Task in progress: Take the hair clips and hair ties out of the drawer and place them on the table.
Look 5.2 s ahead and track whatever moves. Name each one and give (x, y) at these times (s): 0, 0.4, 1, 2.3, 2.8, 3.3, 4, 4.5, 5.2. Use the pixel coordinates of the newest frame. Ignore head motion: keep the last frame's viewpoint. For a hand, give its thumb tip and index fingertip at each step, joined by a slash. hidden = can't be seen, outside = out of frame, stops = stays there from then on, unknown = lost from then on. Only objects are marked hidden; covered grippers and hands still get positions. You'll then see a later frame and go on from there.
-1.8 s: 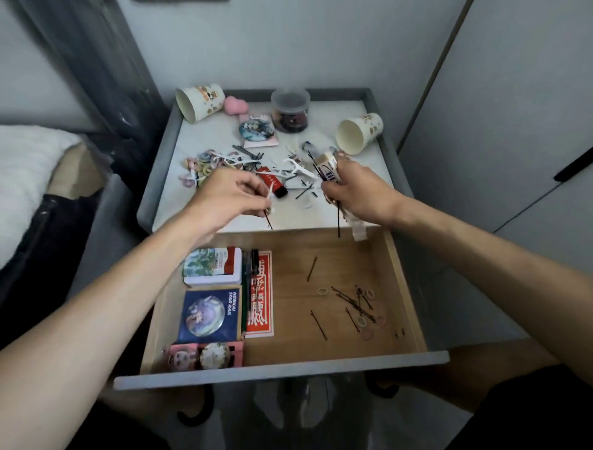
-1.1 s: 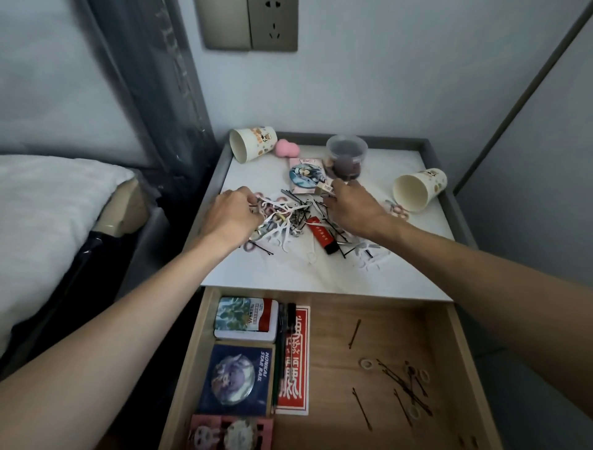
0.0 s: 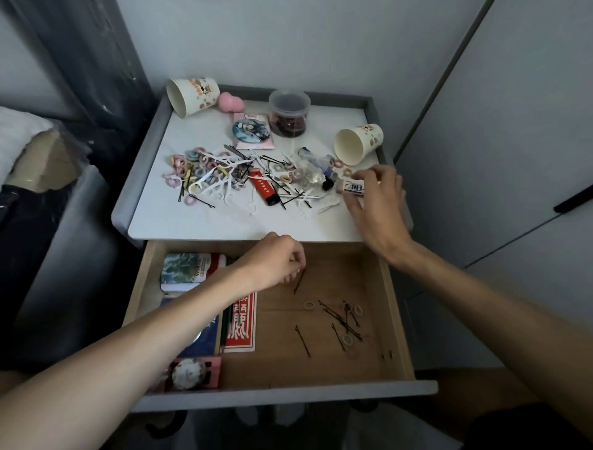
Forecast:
bunch of black bobby pins and small hair ties: (341, 321) (332, 314) (316, 311) (315, 321) (321, 324) (294, 304) (271, 286) (274, 289) (267, 283)
small bunch of bobby pins and hair ties: hidden hidden hidden hidden hidden (309, 324) (298, 326) (296, 327) (310, 309)
left hand: (299, 266)/(304, 271) (306, 294)/(308, 272) (296, 312)/(316, 286) (305, 327)/(314, 307) (306, 319)/(307, 324) (283, 310)/(284, 316) (263, 297)/(260, 301) (265, 298)/(262, 303) (259, 290)/(256, 296)
right hand: (344, 194)/(352, 175) (337, 343)/(340, 297) (328, 337)/(329, 296) (316, 349)/(317, 305) (331, 334)/(325, 305) (322, 327)/(317, 320) (302, 318)/(297, 316) (299, 335)/(295, 322) (310, 311)/(309, 313)

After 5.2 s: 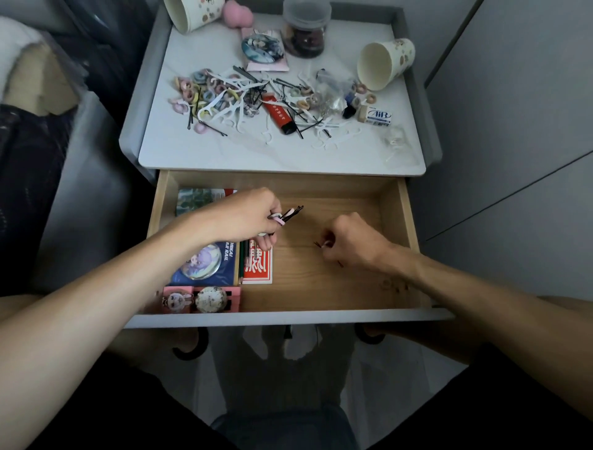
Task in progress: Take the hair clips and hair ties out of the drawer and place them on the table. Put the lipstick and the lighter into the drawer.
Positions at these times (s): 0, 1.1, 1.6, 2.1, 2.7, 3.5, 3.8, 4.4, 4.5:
red lighter: (279, 114) (279, 114) (279, 114) (279, 114) (277, 111) (276, 79) (247, 74) (245, 127) (241, 125)
blue lighter: (335, 87) (335, 87) hidden hidden hidden (330, 76) (336, 66) (272, 111) (264, 117)
white lighter: (338, 104) (338, 104) hidden hidden hidden (339, 80) (347, 71) (296, 114) (291, 120)
bunch of black bobby pins and small hair ties: (284, 216) (181, 118) hidden hidden (178, 120) stops
small bunch of bobby pins and hair ties: (327, 243) (253, 103) hidden hidden hidden hidden hidden hidden hidden
left hand: (277, 222)/(274, 228) (154, 111)/(158, 116) (194, 82)/(197, 78) (240, 115)/(233, 89) (253, 120)/(296, 95) (275, 78)/(275, 57) (257, 56)/(251, 56) (277, 91)/(275, 106) (273, 94)/(275, 107)
right hand: (327, 245)/(326, 247) (255, 107)/(249, 98) (292, 94)/(291, 79) (310, 74)/(323, 45) (339, 101)/(340, 88) (348, 83)/(356, 76) (357, 79)/(363, 75) (275, 129)/(280, 134) (279, 131)/(276, 138)

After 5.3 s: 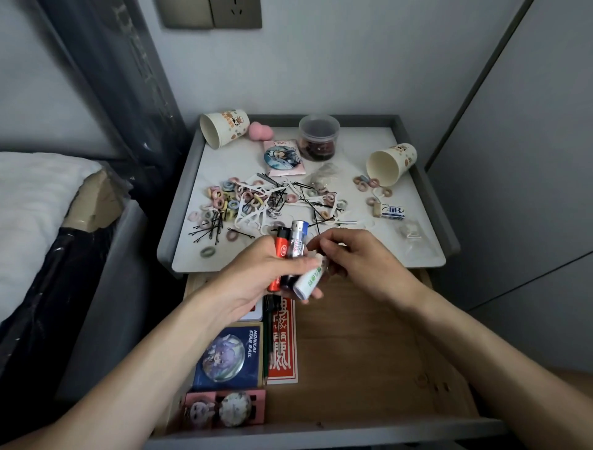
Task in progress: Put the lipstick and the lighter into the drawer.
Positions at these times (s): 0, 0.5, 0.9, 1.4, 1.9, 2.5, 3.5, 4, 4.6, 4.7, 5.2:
red lighter: (279, 255) (285, 260) (266, 278) (224, 277) (227, 286) (261, 299) (307, 296) (297, 302) hidden hidden hidden
blue lighter: (296, 245) (302, 244) (310, 250) (294, 316) (287, 305) (273, 317) (273, 317) (273, 317) (281, 309) stops
white lighter: (309, 277) (303, 287) (284, 298) (240, 286) (244, 294) hidden (257, 296) (248, 291) (251, 296) (252, 295) (291, 318)
left hand: (320, 267)/(319, 263) (311, 280)/(323, 268) (292, 293)/(296, 284) (244, 278)/(246, 275) (248, 285)/(251, 287) (266, 304)/(258, 292) (256, 282)/(264, 293) (248, 285)/(255, 280) (253, 290)/(256, 286) (255, 292)/(257, 288) (264, 313)/(253, 319)
right hand: (319, 244)/(307, 250) (295, 256)/(292, 256) (318, 232)/(310, 237) (290, 310)/(290, 312) (284, 303)/(290, 312) (266, 292)/(272, 319) (305, 303)/(306, 310) (297, 307)/(304, 306) (285, 309)/(289, 308) (284, 306)/(287, 305) (290, 309)/(286, 323)

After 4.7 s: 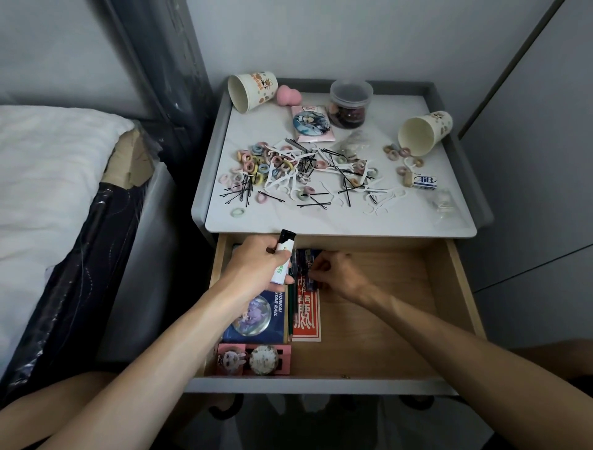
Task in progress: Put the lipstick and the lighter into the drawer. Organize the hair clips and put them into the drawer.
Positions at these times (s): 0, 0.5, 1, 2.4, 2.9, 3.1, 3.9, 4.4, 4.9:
white lighter: (283, 257) (319, 281) (336, 271) stops
silver metal hex keys: hidden hidden hidden (299, 146) (299, 146) (299, 145) (323, 119) (300, 139) (287, 155)
left hand: (287, 253)/(288, 250) (295, 273)/(283, 279) (260, 270)/(244, 263) (292, 233)/(285, 234) (252, 172)/(257, 167) (253, 176)/(249, 163) (258, 153)/(258, 140) (292, 153)/(288, 133) (291, 162)/(294, 170)
right hand: (310, 271)/(312, 270) (319, 271)/(315, 285) (334, 266)/(338, 267) (327, 253)/(338, 260) (327, 158)/(322, 158) (305, 141)/(311, 141) (324, 121)/(320, 123) (311, 130)/(304, 132) (349, 180)/(352, 145)

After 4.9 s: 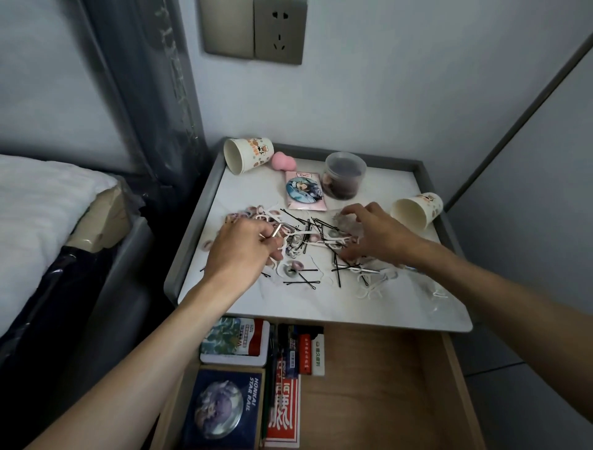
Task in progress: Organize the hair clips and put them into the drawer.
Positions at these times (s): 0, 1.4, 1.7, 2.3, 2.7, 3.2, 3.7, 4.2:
silver metal hex keys: (277, 231) (286, 237) (285, 246) (324, 290) (321, 279) (335, 298) (341, 281) (338, 284)
left hand: (281, 238)/(283, 248) (294, 245)/(295, 247) (295, 235)/(300, 248) (321, 276)/(328, 276) (310, 263)/(313, 269) (333, 285)/(334, 287) (335, 270)/(329, 281) (328, 278)/(327, 287)
right hand: (339, 255)/(344, 217) (340, 236)/(335, 222) (348, 219)/(347, 211) (334, 290)/(335, 292) (348, 284)/(348, 281) (334, 290)/(328, 285) (359, 289)/(352, 285) (356, 278)/(351, 277)

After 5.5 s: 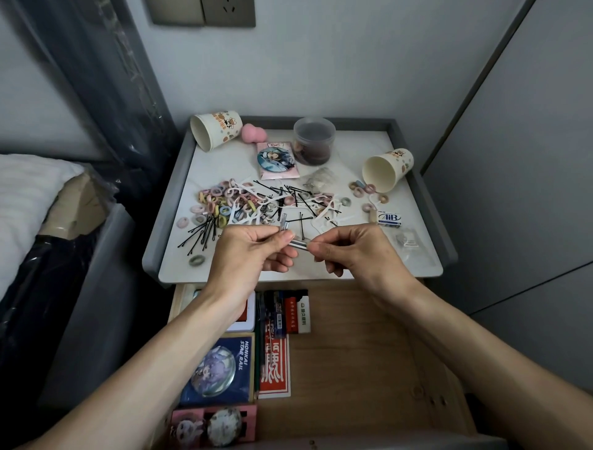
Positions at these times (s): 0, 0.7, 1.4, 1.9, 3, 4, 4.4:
white eraser in blue-lettered sleeve: (386, 219) (364, 295) (339, 379) (315, 401) (327, 336) (336, 321) (321, 304)
silver metal hex keys: (297, 244) (305, 251) (292, 337) (269, 357) (312, 312) stops
left hand: (290, 237)/(293, 237) (289, 239)/(290, 239) (284, 323)/(282, 326) (265, 347)/(266, 345) (231, 319)/(211, 310) stops
right hand: (308, 247)/(308, 250) (378, 192)/(386, 177) (299, 361)/(303, 366) (280, 375)/(281, 385) (320, 316)/(326, 325) (341, 329)/(344, 315) (319, 313)/(322, 317)

